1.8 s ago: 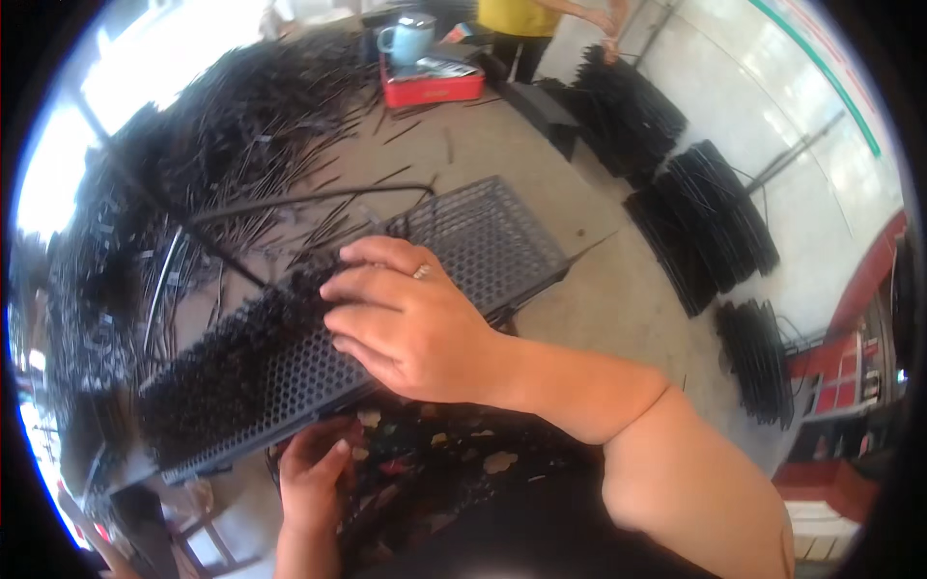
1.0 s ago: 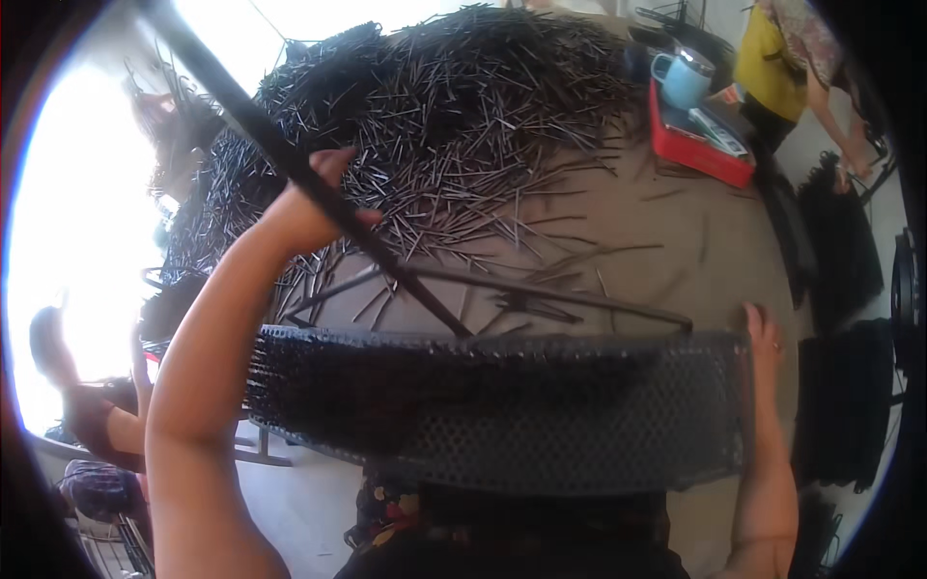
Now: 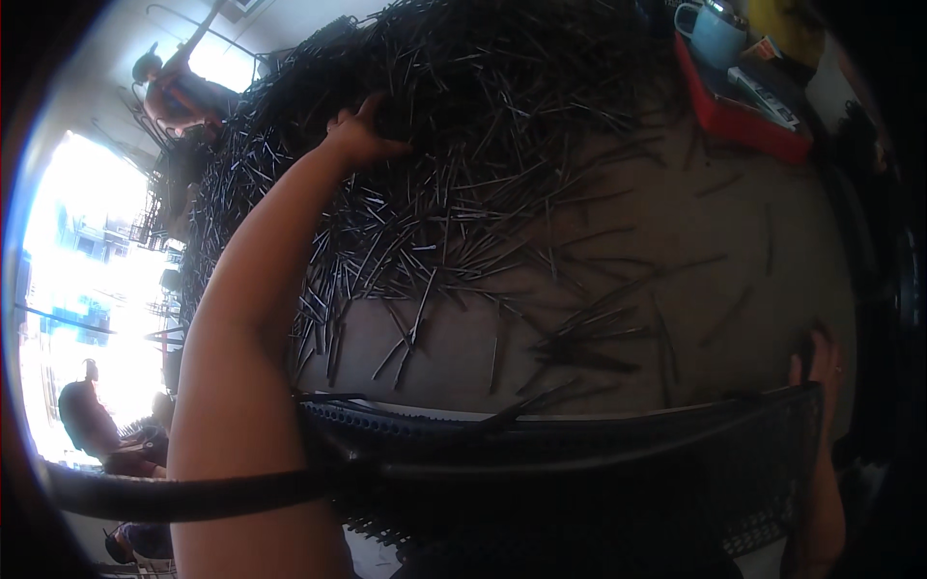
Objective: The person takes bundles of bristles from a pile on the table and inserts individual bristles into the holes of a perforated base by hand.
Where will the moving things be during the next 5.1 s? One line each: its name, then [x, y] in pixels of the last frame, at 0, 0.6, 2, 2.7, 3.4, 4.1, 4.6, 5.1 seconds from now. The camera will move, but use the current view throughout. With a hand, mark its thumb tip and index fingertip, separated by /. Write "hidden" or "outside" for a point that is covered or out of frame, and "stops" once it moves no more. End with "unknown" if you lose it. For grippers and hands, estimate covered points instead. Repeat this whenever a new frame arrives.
bundle of black bristles: hidden hidden hidden [441, 189] [420, 199] [314, 116] [321, 127] [324, 172]
left hand: [409, 155]/[374, 95] [401, 149]/[377, 100] [388, 241]/[345, 157] [427, 228]/[420, 165] [402, 231]/[406, 183] [354, 166]/[349, 135] [328, 102]/[345, 90] [353, 187]/[348, 183]
right hand: [802, 361]/[818, 332] [804, 357]/[823, 327] [794, 346]/[815, 318] [805, 349]/[830, 318] [802, 351]/[836, 314] [806, 349]/[847, 312] [804, 354]/[826, 318] [812, 334]/[827, 302]

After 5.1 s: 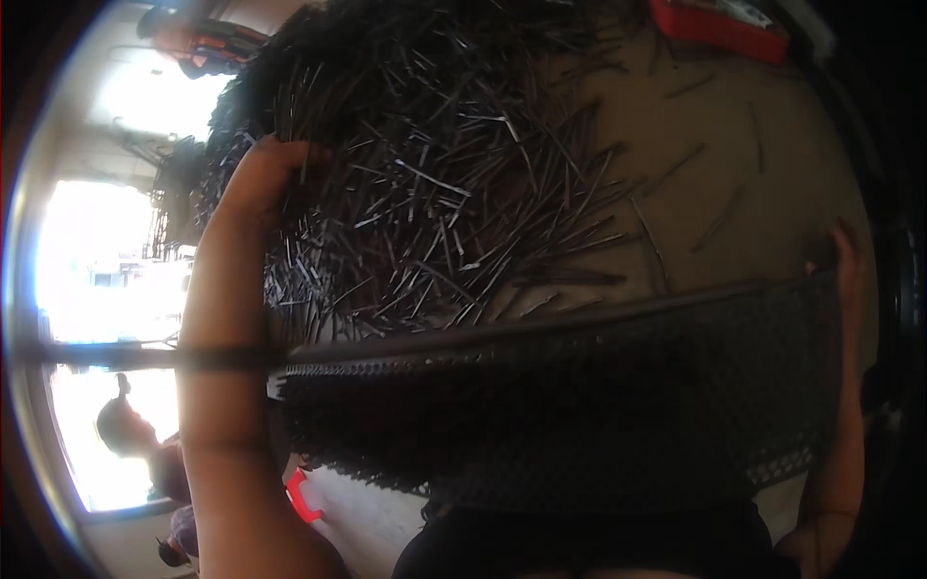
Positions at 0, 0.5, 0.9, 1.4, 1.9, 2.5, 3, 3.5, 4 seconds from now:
bundle of black bristles: [297, 145] [187, 388] outside [516, 553] [576, 507] [708, 536] [605, 565] [530, 534] [549, 546]
left hand: [324, 153]/[321, 150] [177, 359]/[185, 355] outside/[605, 547] [552, 565]/[567, 538] [588, 545]/[615, 505] [693, 561]/[727, 520] outside/[630, 574] [574, 558]/[565, 517] [559, 577]/[577, 538]
right hand: [826, 256]/[838, 220] [853, 229]/[854, 211] outside outside/[473, 530] [561, 491]/[543, 481] [732, 517]/[726, 511] [814, 485]/[756, 509] [522, 569]/[522, 522] [525, 548]/[525, 552]

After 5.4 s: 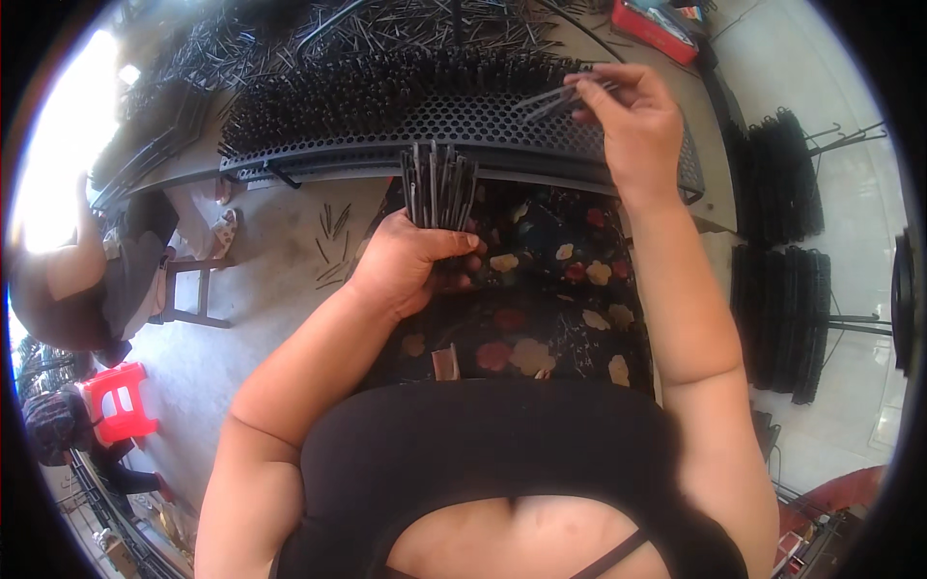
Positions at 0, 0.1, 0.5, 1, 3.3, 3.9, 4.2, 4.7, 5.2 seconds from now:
small bunch of black bristles: [555, 100] [556, 76] [540, 68] [526, 66] [523, 59] hidden hidden hidden hidden
small bunch of black bristles: hidden hidden hidden hidden hidden hidden hidden [533, 134] [584, 90]
right hand: [579, 84]/[585, 71] [575, 61]/[581, 50] [546, 52]/[547, 39] [530, 48]/[535, 29] [531, 73]/[524, 53] [517, 61]/[512, 41] [505, 73]/[498, 57] [557, 106]/[558, 93] [611, 77]/[613, 71]

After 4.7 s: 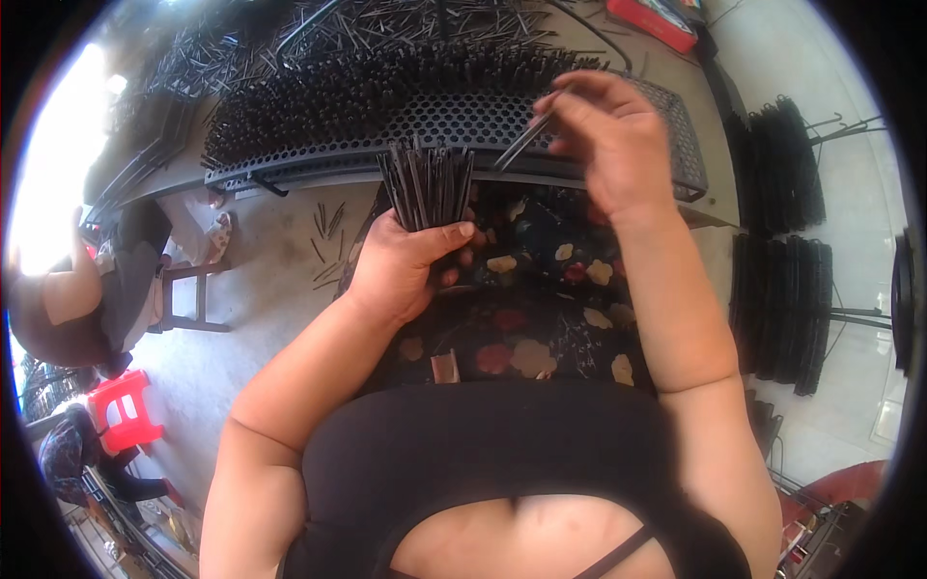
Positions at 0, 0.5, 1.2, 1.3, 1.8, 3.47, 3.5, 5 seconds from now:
bundle of black bristles: [429, 194] [437, 195] [445, 202] [449, 198] [486, 235] [487, 206] [495, 202] [477, 199]
small bunch of black bristles: [530, 133] [585, 84] [551, 79] [546, 79] hidden hidden hidden hidden
left hand: [470, 228]/[467, 213] [470, 231]/[465, 219] [476, 237]/[471, 228] [479, 236]/[476, 226] [514, 285]/[524, 254] [523, 231]/[524, 200] [525, 233]/[526, 202] [510, 235]/[504, 223]
right hand: [556, 104]/[557, 89] [614, 71]/[616, 64] [560, 93]/[556, 80] [556, 93]/[552, 77] [461, 229]/[441, 193] [535, 199]/[536, 182] [540, 196]/[539, 179] [576, 83]/[571, 66]

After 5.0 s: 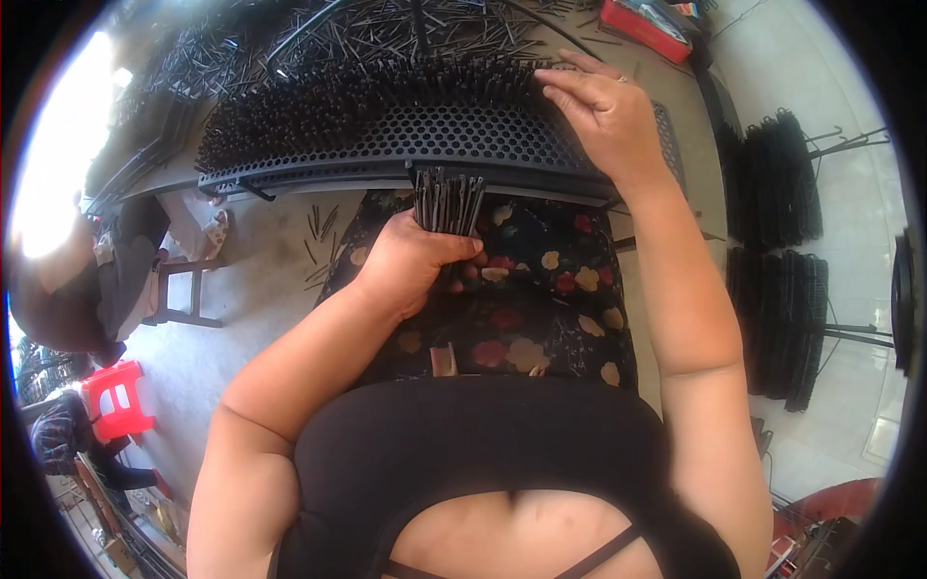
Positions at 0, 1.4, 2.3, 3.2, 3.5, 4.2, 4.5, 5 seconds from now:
bundle of black bristles: [448, 208] [365, 216] [360, 211] [352, 215] [358, 217] [364, 215] [369, 217] [363, 211]
small bunch of black bristles: hidden hidden hidden [399, 181] [475, 79] [463, 81] [468, 83] [457, 84]
left hand: [478, 244]/[474, 232] [383, 235]/[397, 206] [379, 235]/[390, 216] [380, 232]/[389, 219] [389, 233]/[391, 225] stops
right hand: [549, 92]/[544, 75] [431, 71]/[435, 56] [396, 100]/[391, 87] [410, 148]/[407, 128] [499, 58]/[504, 45] [487, 69]/[488, 58] [496, 74]/[497, 63] [485, 61]/[488, 52]

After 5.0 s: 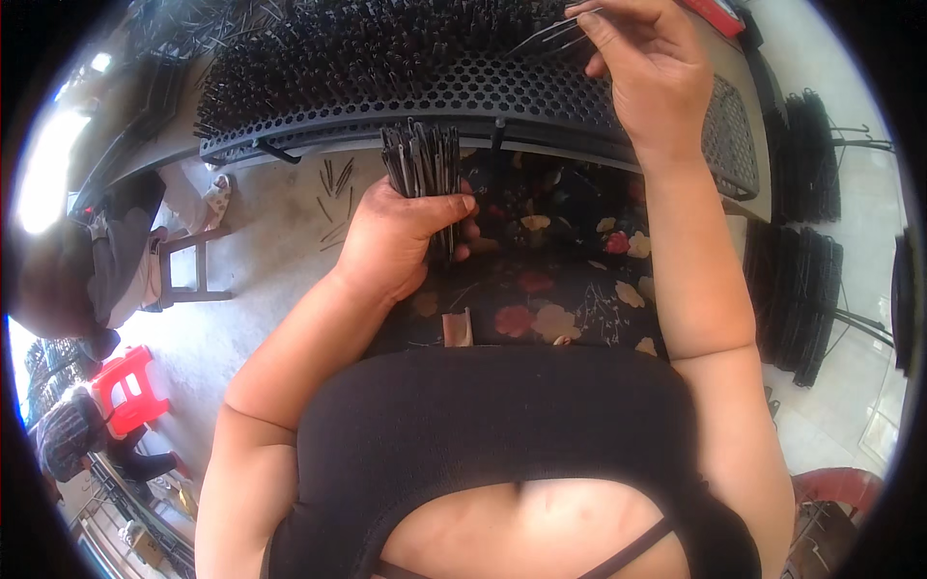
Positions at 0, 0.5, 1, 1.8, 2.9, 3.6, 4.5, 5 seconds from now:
bundle of black bristles: [424, 174] [434, 178] [439, 179] [443, 181] [435, 177] [439, 178] [443, 185] [453, 186]
small bunch of black bristles: [555, 33] [563, 36] [542, 26] [525, 35] hidden hidden hidden hidden
left hand: [469, 200]/[466, 191] [475, 207]/[470, 194] [479, 209]/[476, 197] [482, 210]/[478, 197] [477, 195]/[478, 184] [480, 208]/[483, 188] [482, 212]/[487, 194] [479, 214]/[487, 196]
right hand: [591, 14]/[599, 5] [593, 22]/[604, 18] [568, 6]/outside [548, 26]/[544, 13] [539, 47]/[534, 28] [479, 178]/[476, 158] [495, 176]/[482, 141] [506, 164]/[500, 126]

